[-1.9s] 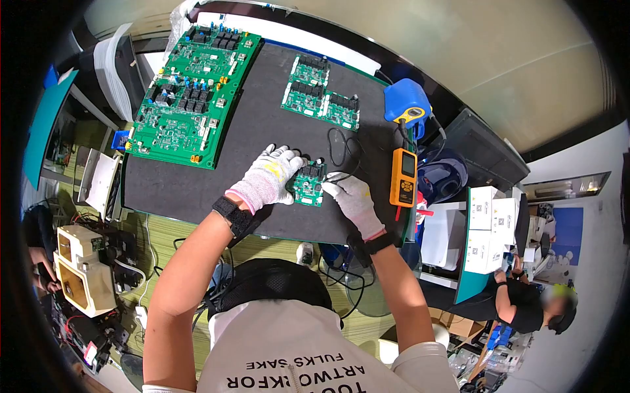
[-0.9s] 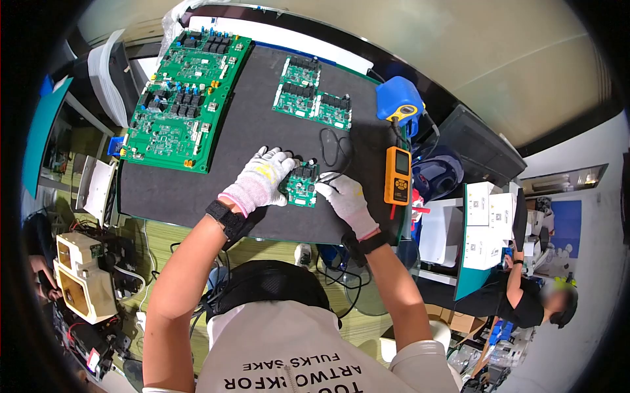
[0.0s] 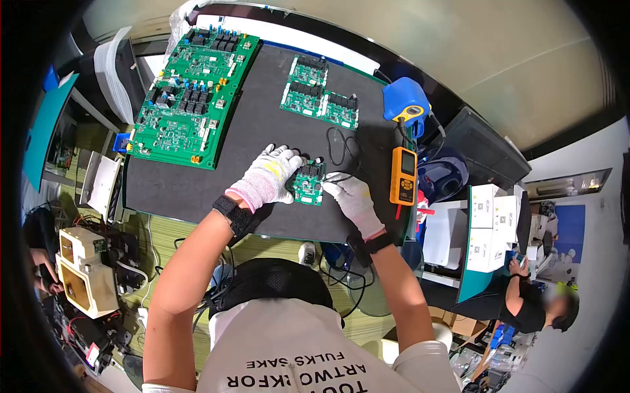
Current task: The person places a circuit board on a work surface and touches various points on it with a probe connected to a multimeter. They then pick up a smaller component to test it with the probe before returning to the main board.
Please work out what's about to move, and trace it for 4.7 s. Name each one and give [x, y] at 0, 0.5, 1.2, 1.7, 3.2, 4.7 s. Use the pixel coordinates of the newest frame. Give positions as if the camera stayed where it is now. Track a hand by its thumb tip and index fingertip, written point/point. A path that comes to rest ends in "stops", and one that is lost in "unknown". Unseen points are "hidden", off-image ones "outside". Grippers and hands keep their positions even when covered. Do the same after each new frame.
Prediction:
right hand: [325, 187]/[326, 184] [321, 184]/[326, 180] [320, 184]/[327, 183] [323, 186]/[327, 182] [324, 187]/[332, 192] [321, 187]/[334, 197]

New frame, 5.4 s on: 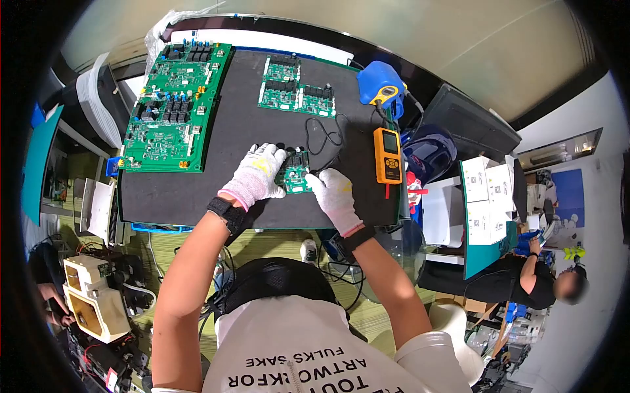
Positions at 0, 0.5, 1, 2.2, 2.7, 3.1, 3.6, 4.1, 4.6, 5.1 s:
test probe with black cable: [318, 171] [320, 172] [318, 173] [318, 173] [319, 172] [319, 172] [318, 174] [319, 174] [322, 172] [334, 170]
right hand: [307, 177]/[321, 185] [310, 177]/[325, 187] [308, 178]/[321, 187] [307, 179]/[321, 188] [308, 178]/[322, 186] [309, 178]/[322, 188] [308, 180]/[321, 188] [308, 180]/[321, 187] [310, 179]/[321, 185] [323, 178]/[329, 182]

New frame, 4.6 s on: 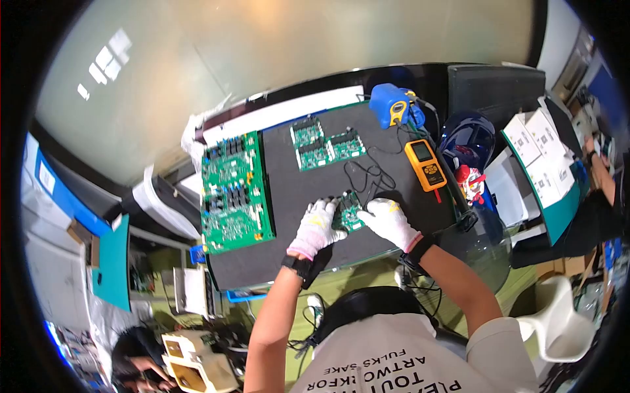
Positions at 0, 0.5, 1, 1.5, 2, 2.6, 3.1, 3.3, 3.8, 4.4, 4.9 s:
test probe with black cable: [367, 204] [377, 198] [376, 196] [369, 197] [362, 197] [359, 198] [358, 202] [359, 209] [360, 217] stops
left hand: [343, 236]/[335, 202] [342, 242]/[336, 203] [340, 228]/[339, 216] [334, 222]/[335, 212] [334, 218]/[335, 210] [333, 217]/[334, 209] [333, 217]/[335, 209] [334, 221]/[335, 212] [336, 225]/[337, 216] stops
right hand: [360, 214]/[372, 215] [369, 209]/[377, 210] [373, 209]/[368, 204] unknown

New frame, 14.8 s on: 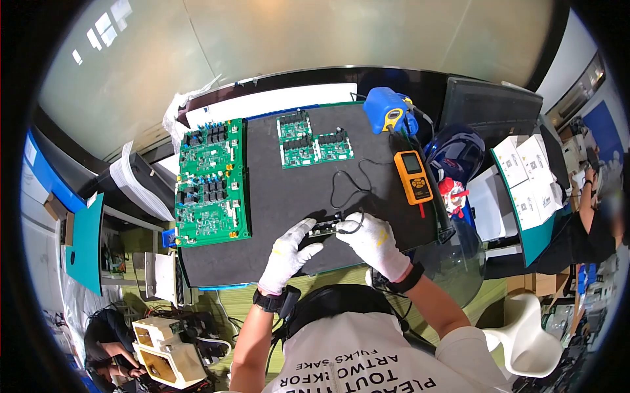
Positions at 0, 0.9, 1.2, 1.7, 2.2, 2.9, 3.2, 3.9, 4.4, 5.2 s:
small green circuit board: [327, 227] [332, 237] [334, 244] [336, 240] stops
test probe with black cable: [344, 232] [357, 244] [369, 230] [358, 233] [340, 246] [339, 246] [337, 249] stops
left hand: [320, 246]/[314, 222] [319, 252]/[317, 238] [323, 269]/[321, 251] [325, 270]/[316, 229] stops
right hand: [339, 236]/[339, 228] [351, 246]/[351, 237] [360, 237]/[359, 229] [350, 242]/[349, 232] [336, 254]/[332, 244] [334, 255]/[333, 249] [333, 256]/[331, 250] [331, 258]/[330, 254] stops

